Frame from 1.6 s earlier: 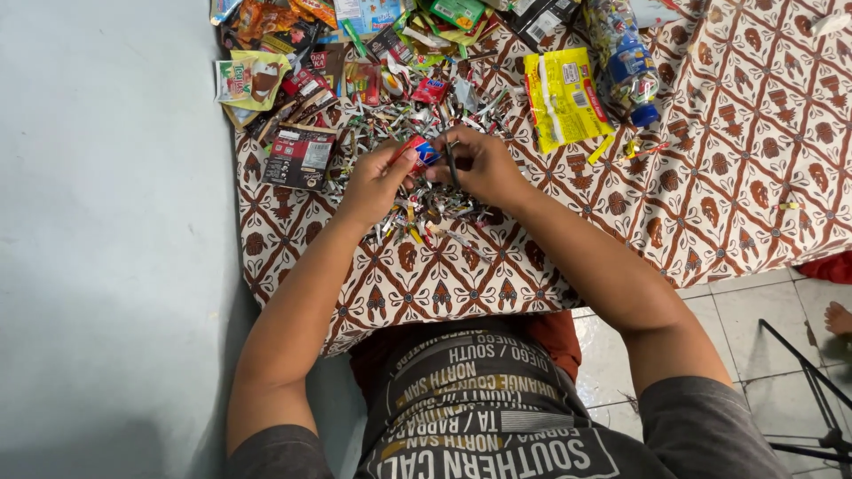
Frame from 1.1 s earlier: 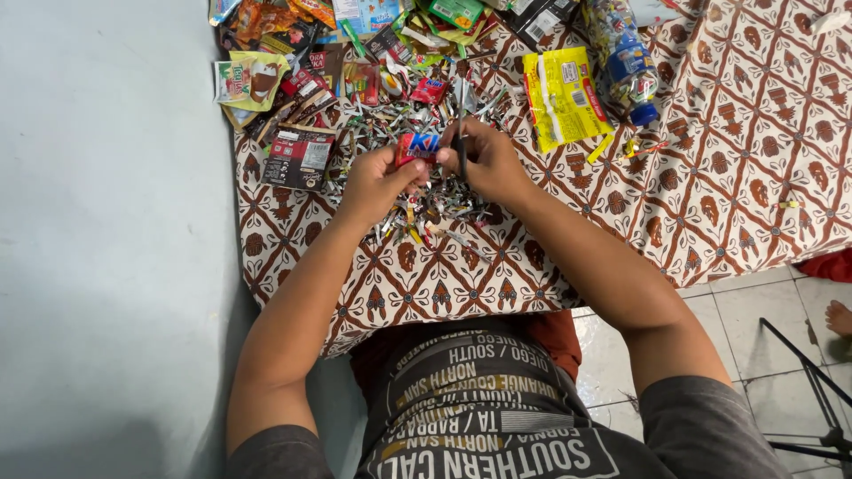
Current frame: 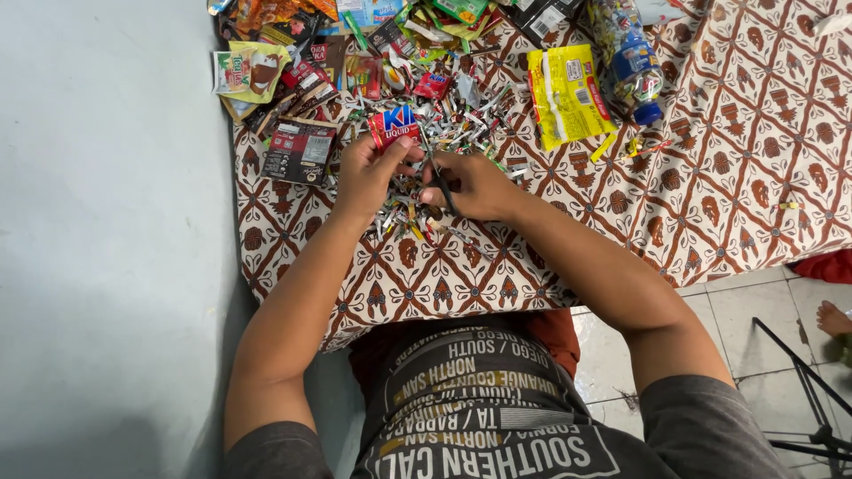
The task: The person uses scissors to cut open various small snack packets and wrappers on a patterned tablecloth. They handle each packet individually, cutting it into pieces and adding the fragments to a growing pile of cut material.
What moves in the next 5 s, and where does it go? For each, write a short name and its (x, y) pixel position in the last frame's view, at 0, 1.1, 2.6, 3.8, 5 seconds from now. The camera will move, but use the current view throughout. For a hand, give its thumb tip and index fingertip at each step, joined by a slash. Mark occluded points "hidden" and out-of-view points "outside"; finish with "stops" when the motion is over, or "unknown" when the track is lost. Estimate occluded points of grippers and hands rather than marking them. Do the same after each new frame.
black-handled scissors: (434, 166) (402, 175) (411, 173) (416, 178) (425, 168)
red wrapper with large blue letters: (394, 126) (371, 117) (385, 120) (400, 125) (389, 121)
left hand: (409, 141)/(412, 147) (383, 137)/(391, 144) (399, 134)/(410, 136) (416, 135)/(415, 146) (403, 136)/(404, 150)
right hand: (422, 196)/(427, 184) (464, 219)/(458, 200) (417, 203)/(416, 180) (417, 203)/(405, 170) (415, 197)/(421, 175)

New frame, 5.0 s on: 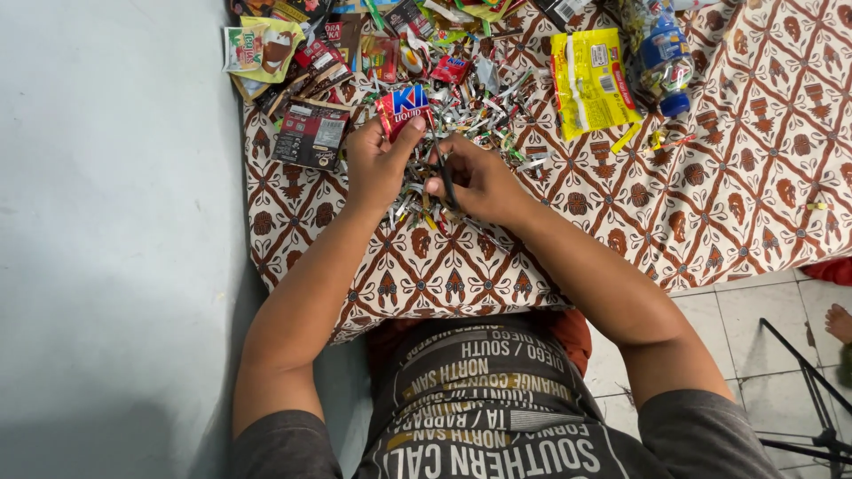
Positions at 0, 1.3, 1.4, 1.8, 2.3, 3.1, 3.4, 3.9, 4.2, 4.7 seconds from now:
black-handled scissors: (438, 158) (440, 157) (440, 157) (444, 156) (446, 153) (441, 163) (450, 161) (454, 152) (443, 164) (444, 162)
red wrapper with large blue letters: (403, 108) (406, 115) (406, 115) (412, 121) (411, 119) (400, 110) (419, 126) (413, 120) (402, 118) (404, 115)
left hand: (417, 124)/(417, 139) (422, 136)/(419, 157) (423, 137)/(420, 158) (432, 145)/(426, 165) (428, 140)/(421, 164) (414, 127)/(418, 154) (430, 138)/(428, 167) (430, 134)/(437, 154) (423, 134)/(420, 159) (418, 133)/(423, 160)
right hand: (427, 188)/(434, 165) (425, 188)/(432, 167) (424, 190)/(432, 168) (424, 186)/(431, 168) (424, 185)/(433, 167) (430, 185)/(433, 174) (432, 175)/(432, 166) (437, 171)/(440, 162) (428, 191)/(435, 174) (431, 184)/(438, 174)

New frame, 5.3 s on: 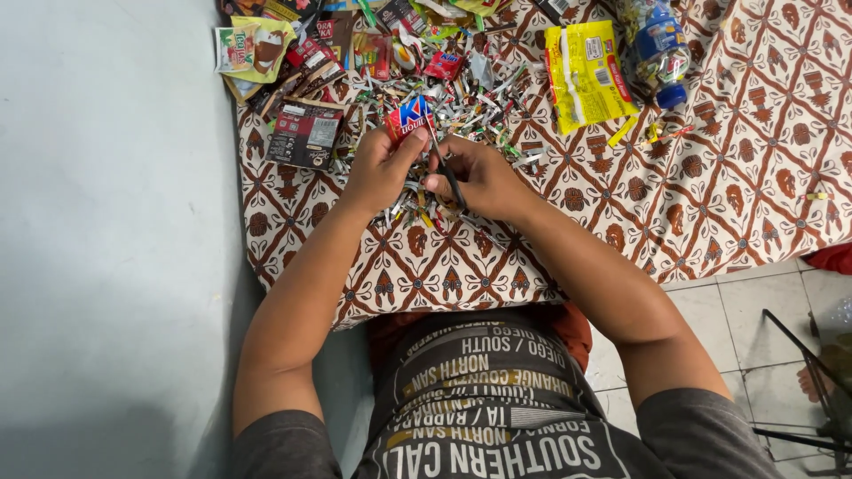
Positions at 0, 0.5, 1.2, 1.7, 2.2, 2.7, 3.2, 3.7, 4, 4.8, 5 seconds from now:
red wrapper with large blue letters: (407, 118) (414, 125) (390, 113) (400, 122) (400, 116) (408, 123) (421, 120) (415, 113) (406, 108) (414, 115) (419, 120)
left hand: (421, 139)/(422, 163) (432, 138)/(431, 168) (407, 123)/(415, 155) (419, 135)/(412, 177) (416, 135)/(416, 162) (420, 141)/(419, 167) (420, 138)/(419, 163) (417, 131)/(420, 157) (410, 124)/(416, 148) (417, 131)/(420, 157) (424, 134)/(427, 160)
right hand: (419, 186)/(427, 174) (421, 181)/(431, 167) (427, 183)/(432, 173) (425, 189)/(433, 182) (426, 188)/(432, 179) (423, 186)/(430, 176) (431, 175)/(439, 166) (431, 172)/(440, 164) (424, 183)/(431, 175) stops

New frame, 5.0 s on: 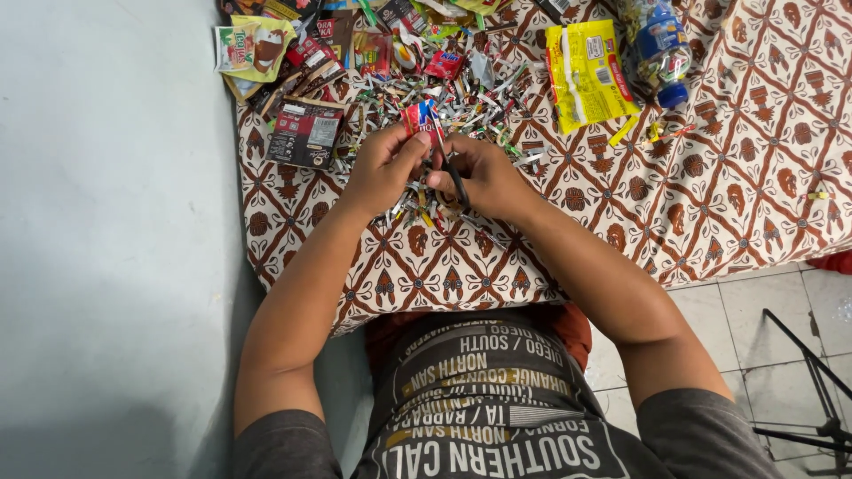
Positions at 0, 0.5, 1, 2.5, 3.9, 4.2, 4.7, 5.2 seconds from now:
red wrapper with large blue letters: (419, 120) (427, 124) (408, 104) (427, 120) (423, 117) (427, 127) (407, 109) (411, 109)
left hand: (424, 134)/(427, 160) (424, 138)/(423, 166) (406, 121)/(414, 144) (426, 133)/(427, 159) (425, 132)/(431, 157) (427, 136)/(426, 169) (407, 123)/(414, 152) (413, 125)/(418, 153)

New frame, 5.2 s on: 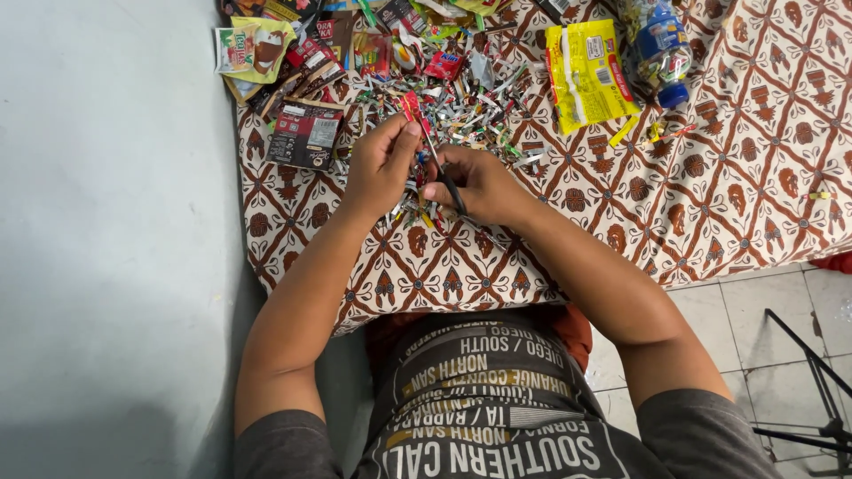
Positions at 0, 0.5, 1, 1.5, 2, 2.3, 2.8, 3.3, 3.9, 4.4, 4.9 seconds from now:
black-handled scissors: (438, 164) (442, 162) (445, 161) (439, 163) (439, 163) (438, 163) (441, 163) (443, 161) (470, 133) (476, 119) (450, 130)
red wrapper with large blue letters: (411, 109) (422, 115) (432, 131) (412, 108) (413, 107) (411, 108) (417, 115) (428, 129) (417, 104) hidden hidden
left hand: (413, 125)/(419, 152) (424, 131)/(425, 159) (439, 149)/(427, 178) (414, 124)/(419, 152) (416, 125)/(421, 150) (412, 125)/(417, 145) (420, 134)/(424, 153) (432, 141)/(434, 161) (404, 133)/(403, 159) (412, 131)/(399, 162) (416, 137)/(402, 158)
right hand: (420, 192)/(428, 183) (418, 186)/(429, 179) (421, 179)/(431, 176) (419, 190)/(427, 184) (419, 192)/(428, 185) (419, 193)/(429, 183) (422, 188)/(432, 180) (423, 183)/(433, 177) (437, 148)/(448, 138) (455, 127)/(453, 133) (431, 106)/(429, 143)

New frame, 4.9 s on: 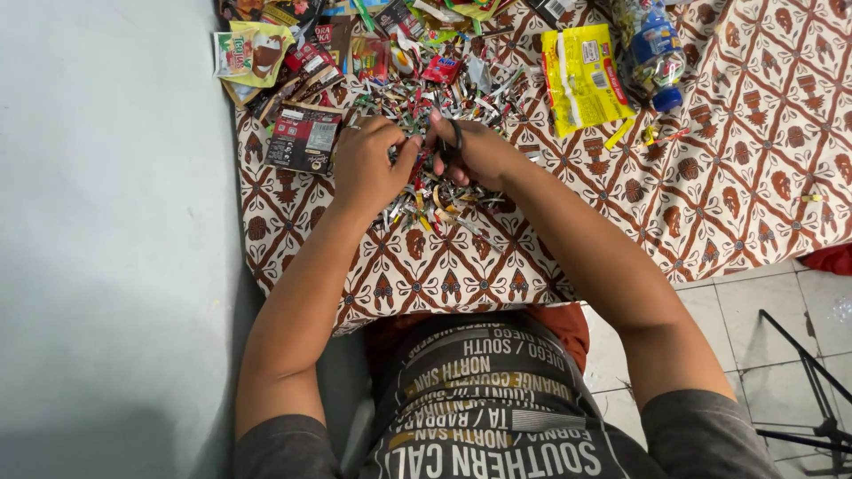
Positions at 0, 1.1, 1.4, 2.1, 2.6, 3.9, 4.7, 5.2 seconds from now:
black-handled scissors: (449, 133) (439, 154) (443, 141) (429, 159) (427, 152) (431, 152) (439, 146) (438, 146)
red wrapper with small blue logo: (441, 69) (397, 103) (398, 112) (397, 108) (393, 108) (401, 116) (414, 119) (407, 116)
left hand: (414, 140)/(401, 161) (351, 93)/(389, 115) (402, 121)/(400, 130) (408, 120)/(404, 130) (407, 118)/(405, 140) (415, 124)/(410, 155) (414, 131)/(416, 152) (410, 127)/(415, 143)
right hand: (429, 110)/(428, 146) (430, 180)/(430, 183) (431, 163)/(426, 163) (410, 180)/(420, 170) (413, 181)/(423, 176) (409, 176)/(422, 176) (419, 162)/(427, 164) (412, 163)/(423, 163)

